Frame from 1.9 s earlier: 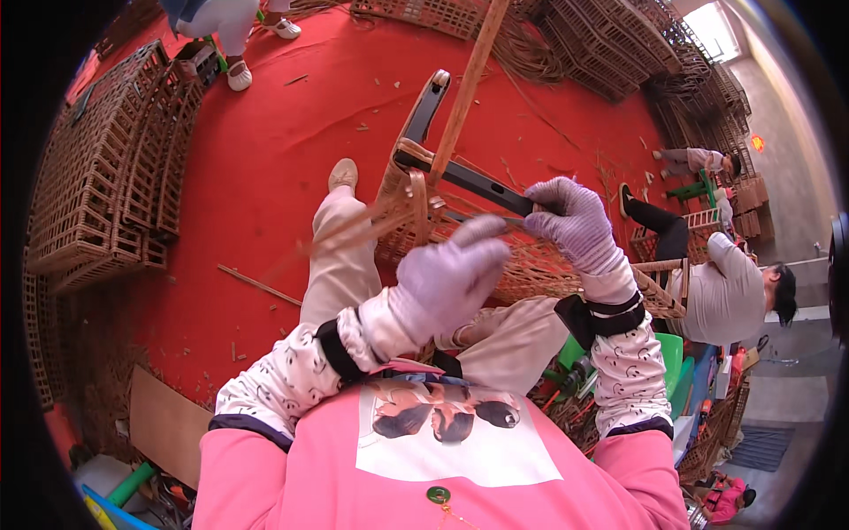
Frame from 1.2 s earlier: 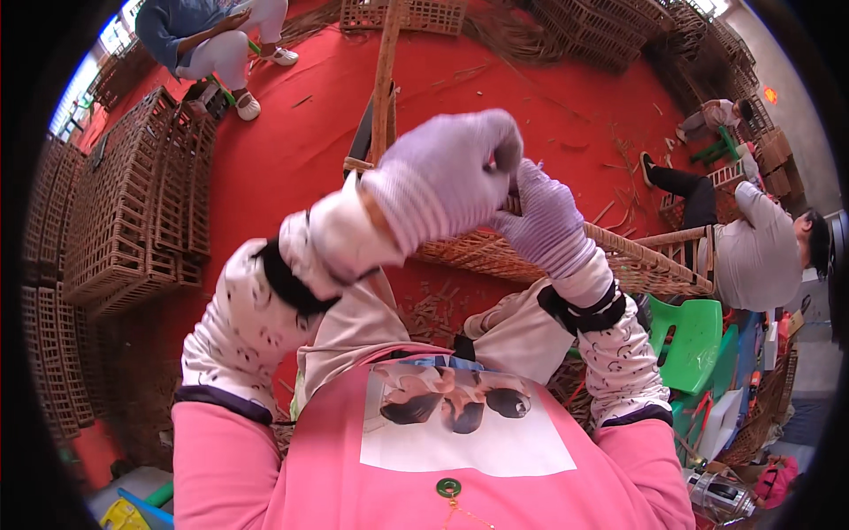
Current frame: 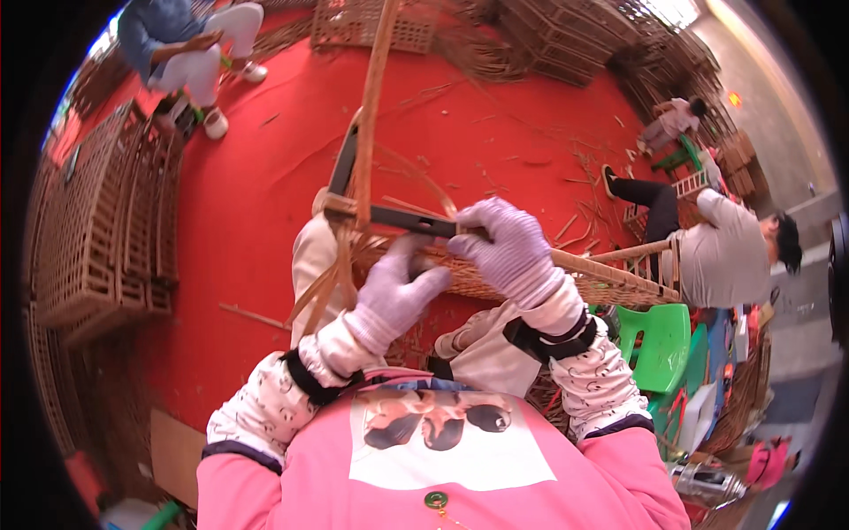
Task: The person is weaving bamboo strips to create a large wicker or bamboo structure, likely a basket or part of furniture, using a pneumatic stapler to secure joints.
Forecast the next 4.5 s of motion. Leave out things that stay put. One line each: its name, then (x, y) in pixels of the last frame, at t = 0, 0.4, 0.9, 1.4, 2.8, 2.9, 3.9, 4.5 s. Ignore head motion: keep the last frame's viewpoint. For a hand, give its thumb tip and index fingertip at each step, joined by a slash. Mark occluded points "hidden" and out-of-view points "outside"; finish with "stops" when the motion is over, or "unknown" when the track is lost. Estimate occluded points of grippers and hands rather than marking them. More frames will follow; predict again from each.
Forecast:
woven wicker panel with black metal frame: (484, 272) (471, 280) (542, 279) (546, 278) (537, 277) stops
short bamboo binding strip: (418, 179) (433, 264) (411, 147) (391, 164) (398, 172) (396, 172) (390, 183) (391, 179)
left hand: (443, 273)/(434, 239) (460, 286)/(446, 286) (452, 232)/(421, 217) (440, 221)/(412, 216) (442, 231)/(413, 222) stops
right hand: (450, 244)/(460, 227) (451, 253)/(457, 229) (426, 265)/(449, 244) (421, 267)/(452, 251) (420, 277)/(447, 263) (419, 279)/(447, 265) (415, 286)/(442, 274) (417, 287)/(441, 270)

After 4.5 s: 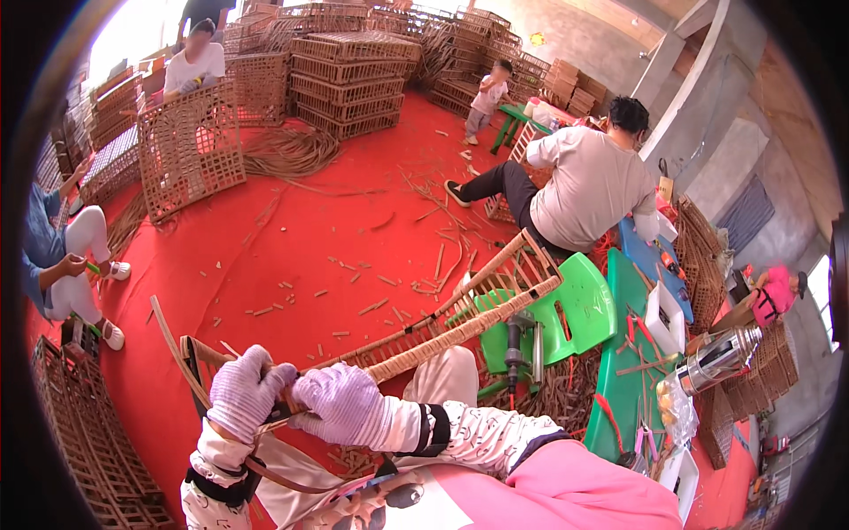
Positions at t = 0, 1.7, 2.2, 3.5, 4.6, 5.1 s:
short bamboo binding strip: (231, 350) (241, 332) (238, 337) stops
left hand: (290, 369)/(269, 377) (299, 354)/(272, 351) stops

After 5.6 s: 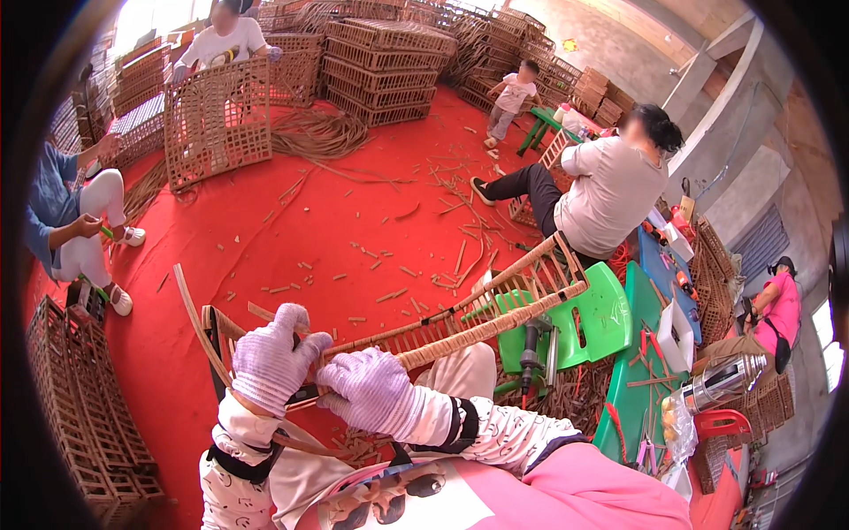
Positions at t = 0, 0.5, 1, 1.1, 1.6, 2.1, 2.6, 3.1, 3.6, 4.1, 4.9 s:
woven wicker panel with black metal frame: (414, 351) (415, 347) (373, 374) (364, 384) (370, 390) (357, 390) (405, 354) (415, 368) (374, 399) (373, 401) (413, 320)
short bamboo binding strip: (261, 311) (304, 324) (303, 318) (294, 327) (325, 382) (324, 365) (304, 356) (321, 350) (332, 355) (316, 363) (288, 328)
left hand: (323, 339)/(298, 323) (325, 411)/(317, 406) (341, 401)/(333, 387) (345, 400)/(339, 387) (340, 413)/(334, 403) (326, 338)/(321, 323) (296, 360)/(289, 349) (319, 408)/(322, 405) (340, 383)/(330, 385) (350, 393)/(338, 394) (318, 346)/(317, 351)
right hand: (326, 399)/(327, 381) (323, 387)/(321, 366) (332, 368)/(329, 347) (330, 370)/(326, 347) (335, 379)/(324, 358) (325, 400)/(330, 363) (320, 403)/(321, 383) (337, 418)/(340, 405) (345, 429)/(348, 383) (345, 420)/(351, 380) (528, 348)/(553, 343)

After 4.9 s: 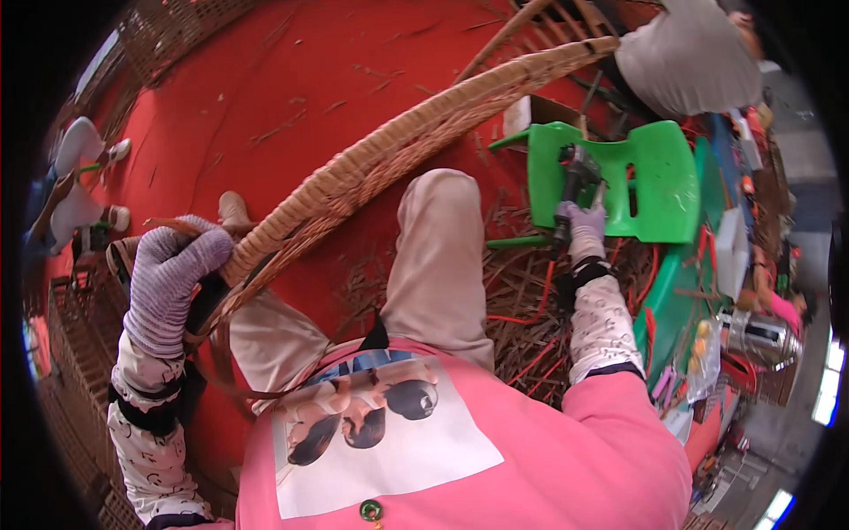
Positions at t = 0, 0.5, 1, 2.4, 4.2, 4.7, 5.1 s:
woven wicker panel with black metal frame: (371, 166) (332, 175) (330, 195) (334, 192) (407, 157) (351, 178) (331, 185)
short bamboo binding strip: (179, 227) (215, 187) (261, 153) (288, 148) hidden (315, 249) (257, 218)
gray pneumatic stapler: (578, 183) (583, 175) (613, 174) (493, 225) (577, 197) stops
left hand: (222, 237)/(226, 242) (258, 209)/(260, 221) (300, 194)/(294, 200) (312, 194)/(307, 203) (264, 308)/(273, 255) (271, 240)/(273, 190) (246, 235)/(253, 180)
right hand: (565, 202)/(596, 203) (567, 193)/(578, 192) (599, 269)/(601, 245) (496, 376)/(487, 304) (658, 349)/(673, 342) unknown

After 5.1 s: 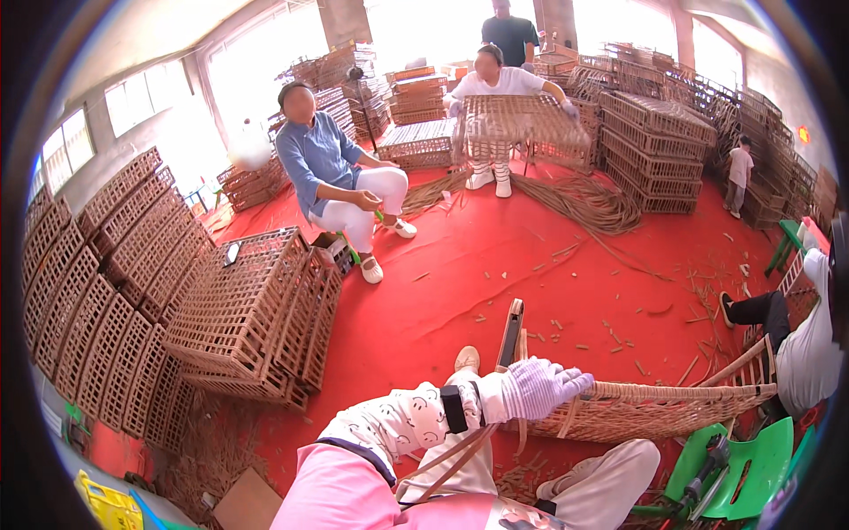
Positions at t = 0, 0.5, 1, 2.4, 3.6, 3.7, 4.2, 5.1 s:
woven wicker panel with black metal frame: (624, 404) (605, 400) (600, 406) (600, 419) (600, 419) (600, 419) (601, 417) (594, 413)
short bamboo binding strip: (585, 395) (574, 346) (585, 352) hidden hidden hidden hidden hidden
pink-handled snips: hidden (658, 388) (618, 391) hidden hidden hidden hidden hidden
long bamboo strip: hidden hidden hidden (441, 460) (608, 492) (607, 494) (669, 342) (623, 386)
left hand: (555, 397)/(585, 375) (581, 367)/(579, 368) (589, 360)/(587, 364) (467, 363)/(480, 370) (345, 343)/(374, 320) (332, 343)/(358, 316) (569, 381)/(579, 366) (546, 384)/(548, 355)

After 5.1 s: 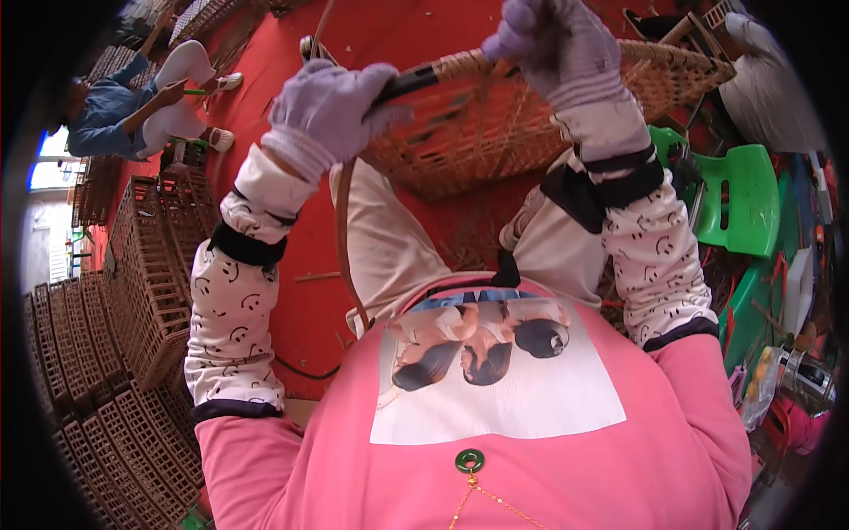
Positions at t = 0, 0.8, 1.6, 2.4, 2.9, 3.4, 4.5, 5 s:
woven wicker panel with black metal frame: (491, 119) (446, 126) (448, 150) (453, 166) (443, 155) (476, 148) (532, 121) (535, 119)
long bamboo strip: (511, 64) outside outside (252, 35) (340, 53) (366, 21) (437, 143) (453, 149)
left hand: (400, 112)/(381, 78) (394, 111)/(375, 84) (404, 140)/(372, 103) (431, 164)/(381, 152) (429, 160)/(390, 140) (432, 141)/(423, 119) (421, 133)/(404, 119) (424, 140)/(413, 117)
right hand: outside/(539, 4) outside/(471, 9) (350, 2)/(334, 42) (322, 0)/(343, 53) (357, 40)/(360, 54) (400, 26)/(409, 22) (418, 146)/(414, 143) (452, 141)/(444, 153)

